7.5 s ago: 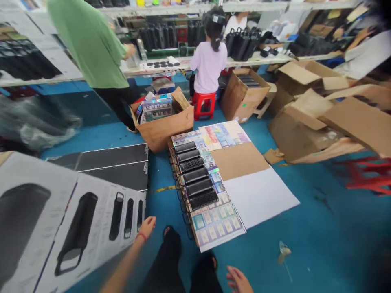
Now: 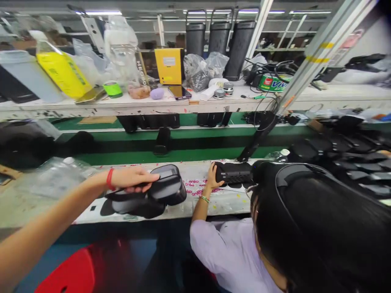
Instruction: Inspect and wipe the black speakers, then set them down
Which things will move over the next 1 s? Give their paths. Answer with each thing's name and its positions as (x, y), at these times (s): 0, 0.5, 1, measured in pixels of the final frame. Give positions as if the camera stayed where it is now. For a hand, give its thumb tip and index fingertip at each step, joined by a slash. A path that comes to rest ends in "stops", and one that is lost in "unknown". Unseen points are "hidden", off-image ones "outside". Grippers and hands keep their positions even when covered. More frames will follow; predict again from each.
pair of black speakers: (150, 194) (165, 151) (176, 151)
left hand: (163, 176)/(142, 191) (181, 145)/(169, 151) (190, 145)/(182, 150)

